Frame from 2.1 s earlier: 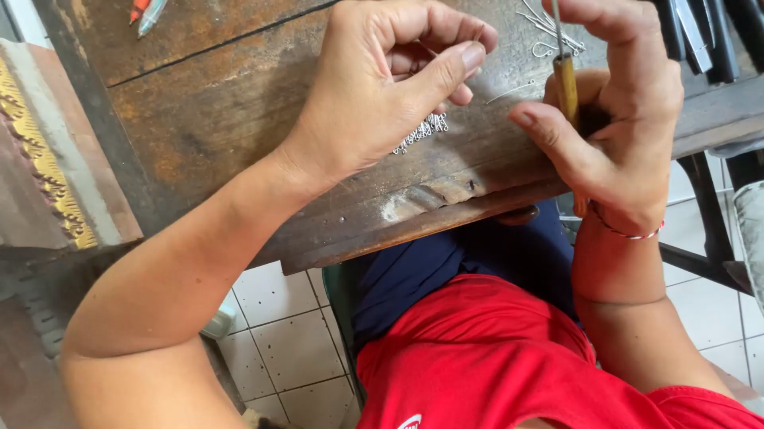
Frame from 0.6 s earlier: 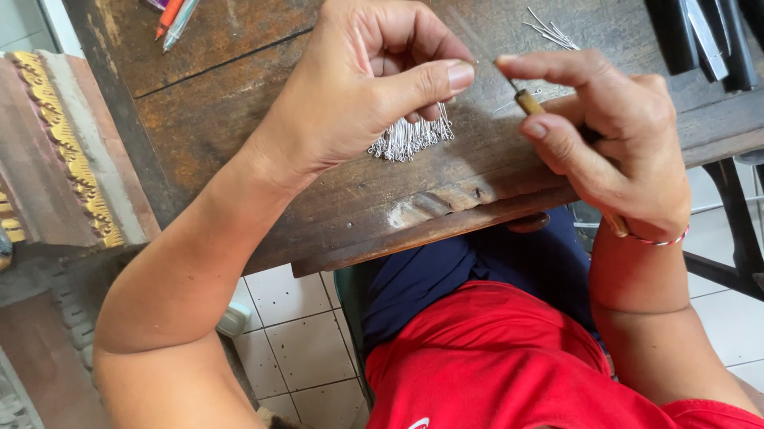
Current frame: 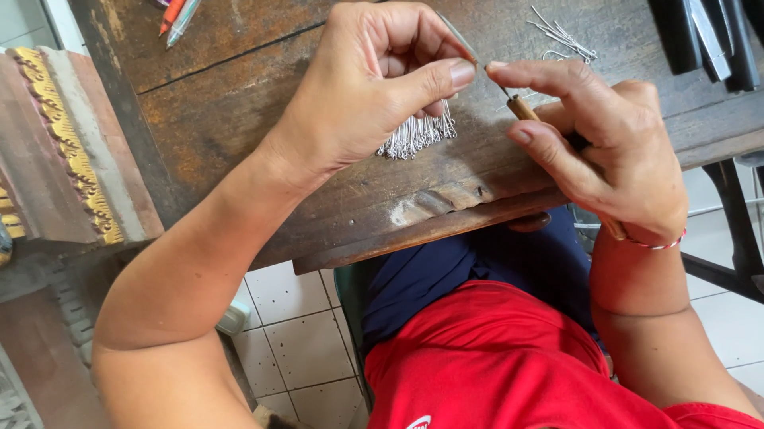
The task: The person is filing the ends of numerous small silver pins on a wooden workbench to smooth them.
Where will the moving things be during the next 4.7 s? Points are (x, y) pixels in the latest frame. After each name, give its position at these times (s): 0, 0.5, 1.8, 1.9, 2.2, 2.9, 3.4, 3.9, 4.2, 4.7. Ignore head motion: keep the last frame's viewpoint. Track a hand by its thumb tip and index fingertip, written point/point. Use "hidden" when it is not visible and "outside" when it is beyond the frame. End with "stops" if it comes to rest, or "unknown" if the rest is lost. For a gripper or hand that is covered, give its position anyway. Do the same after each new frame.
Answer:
needle file with wooden handle: (517, 105) (528, 94) (611, 130) (610, 129) (602, 194) (475, 253) (478, 260) (456, 244) (521, 320) (497, 239)
small bunch of silver pins: (475, 64) (485, 50) (416, 265) (415, 262) (415, 245) (415, 247) (417, 247) (418, 248) (488, 346) (458, 277)
left hand: (477, 72)/(471, 69) (483, 60)/(483, 57) (414, 280)/(416, 264) (415, 279)/(416, 262) (417, 263)/(419, 243) (415, 260)/(419, 246) (419, 261)/(421, 248) (417, 261)/(420, 253) (481, 339)/(488, 329) (458, 291)/(457, 290)
right hand: (515, 122)/(498, 73) (527, 110)/(512, 57) (613, 77)/(606, 89) (612, 76)/(604, 87) (581, 96)/(606, 146) (486, 254)/(465, 250) (474, 250)/(455, 243) (451, 258)/(438, 218) (498, 363)/(492, 343) (460, 262)/(472, 267)

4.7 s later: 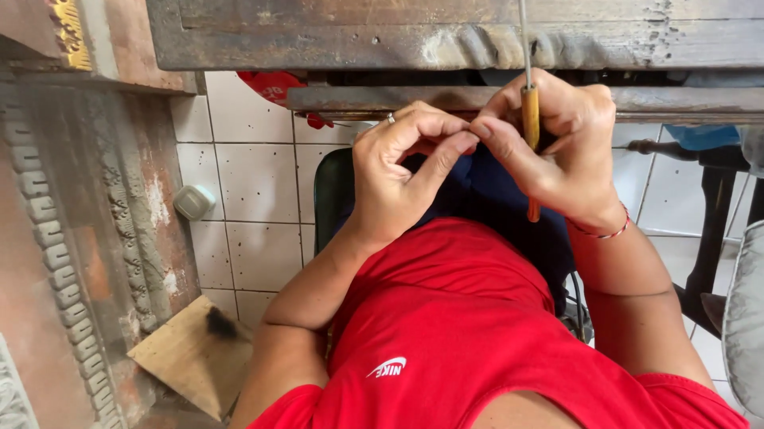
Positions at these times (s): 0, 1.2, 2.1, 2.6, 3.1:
needle file with wooden handle: (530, 95) (487, 99) (508, 125) (485, 113) (514, 79)
small bunch of silver pins: (470, 129) (443, 67) (441, 69) (445, 69) (460, 54)
left hand: (469, 135)/(467, 138) (436, 75)/(441, 85) (438, 78)/(439, 77) (446, 79)/(443, 71) (460, 64)/(456, 65)
right hand: (478, 115)/(488, 129) (478, 103)/(477, 65) (507, 137)/(507, 102) (477, 114)/(470, 79) (510, 93)/(508, 49)

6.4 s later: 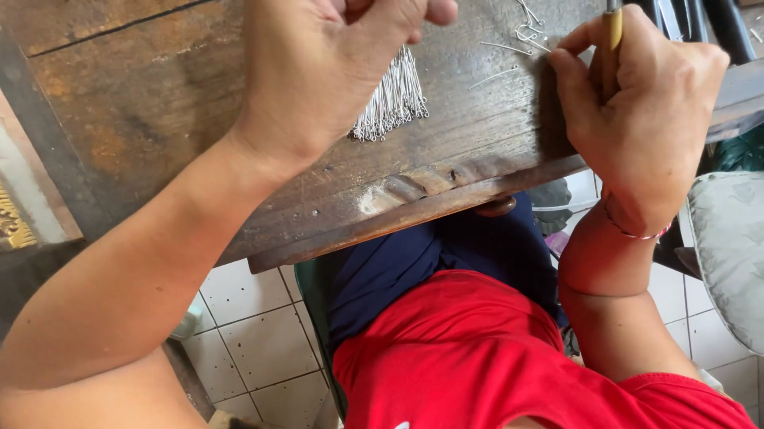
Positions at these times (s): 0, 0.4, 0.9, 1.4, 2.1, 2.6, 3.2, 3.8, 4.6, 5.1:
needle file with wooden handle: (612, 18) (636, 17) (604, 47) (588, 60) (583, 46) (579, 40) (567, 49) (540, 71) (520, 91) (558, 53)
small bunch of silver pins: hidden (493, 49) (502, 45) (505, 89) (500, 84) (498, 82) (497, 86) (475, 17) (474, 41) hidden
left hand: outside/(444, 7) (504, 51)/(500, 52) (495, 37)/(507, 40) (512, 115)/(506, 113) (497, 95)/(495, 95) (499, 94)/(495, 95) (500, 97)/(496, 95) (476, 29)/(470, 31) (471, 51)/(470, 55) outside
right hand: (561, 53)/(576, 57) (557, 44)/(563, 64) (521, 72)/(554, 54) (519, 77)/(520, 81) (514, 71)/(511, 81) (506, 67)/(514, 80) (507, 70)/(516, 92) (528, 94)/(533, 26) (513, 109)/(497, 54) (551, 74)/(551, 5)

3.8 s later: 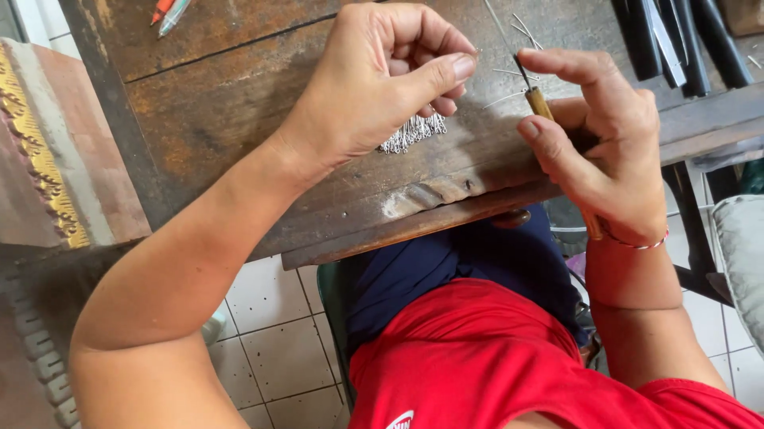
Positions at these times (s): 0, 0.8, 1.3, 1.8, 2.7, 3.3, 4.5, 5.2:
needle file with wooden handle: (535, 95) (518, 113) (550, 81) (611, 212) (536, 183) (453, 231) (527, 305) (470, 239)
small bunch of silver pins: (476, 52) (477, 71) hidden hidden (411, 231) (410, 226) (488, 335) (420, 244)
left hand: (477, 62)/(473, 64) (474, 80)/(473, 83) (463, 29)/(461, 33) unknown
right hand: (525, 115)/(528, 59) (512, 127)/(497, 82) (543, 98)/(543, 42) (553, 100)/(571, 85) (533, 180)/(541, 159) (467, 233)/(438, 227) (495, 340)/(487, 326) (460, 257)/(459, 216)

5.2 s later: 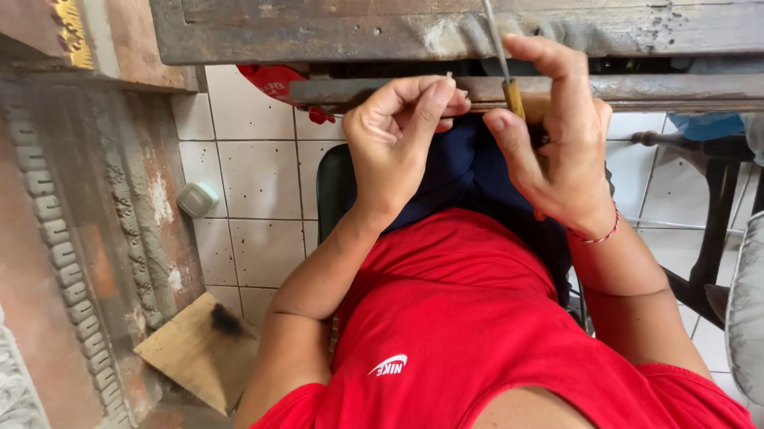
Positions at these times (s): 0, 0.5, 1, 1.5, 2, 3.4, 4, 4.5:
needle file with wooden handle: (511, 89) (497, 115) (491, 79) (474, 81) (519, 76) (510, 108) (483, 87) (481, 77)
small bunch of silver pins: (450, 76) (443, 57) (446, 51) (446, 58) (473, 110) (445, 47) (453, 43) (445, 43)
left hand: (445, 88)/(452, 90) (437, 67)/(446, 78) (438, 63)/(448, 72) (438, 71)/(448, 72) (471, 121)/(472, 121) (437, 60)/(439, 51) (452, 65)/(444, 50) (442, 73)/(443, 49)
right hand: (491, 109)/(508, 57) (497, 128)/(495, 97) (480, 88)/(472, 51) (476, 97)/(471, 56) (483, 93)/(492, 106) (509, 120)/(509, 83) (478, 97)/(474, 61) (483, 92)/(477, 53)

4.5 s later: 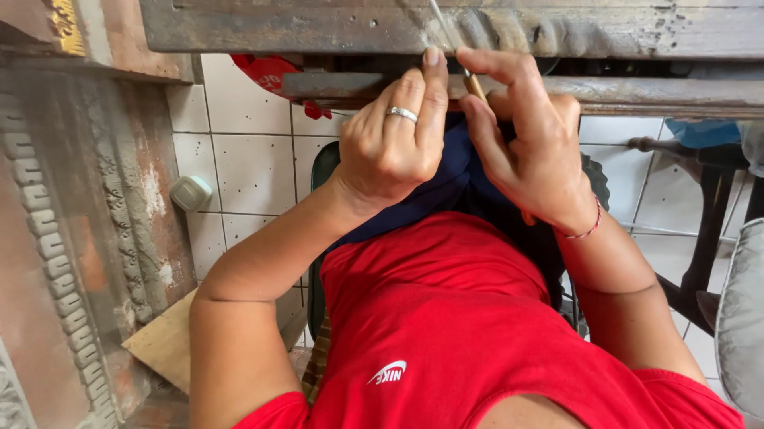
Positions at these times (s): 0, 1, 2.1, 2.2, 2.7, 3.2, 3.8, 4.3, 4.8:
needle file with wooden handle: (472, 82) (556, 57) outside outside outside outside outside outside outside
left hand: (431, 77)/(433, 52) (425, 27)/(428, 24) outside outside outside outside outside outside outside
right hand: (473, 97)/(469, 57) (554, 67)/(564, 19) outside outside outside outside outside outside outside

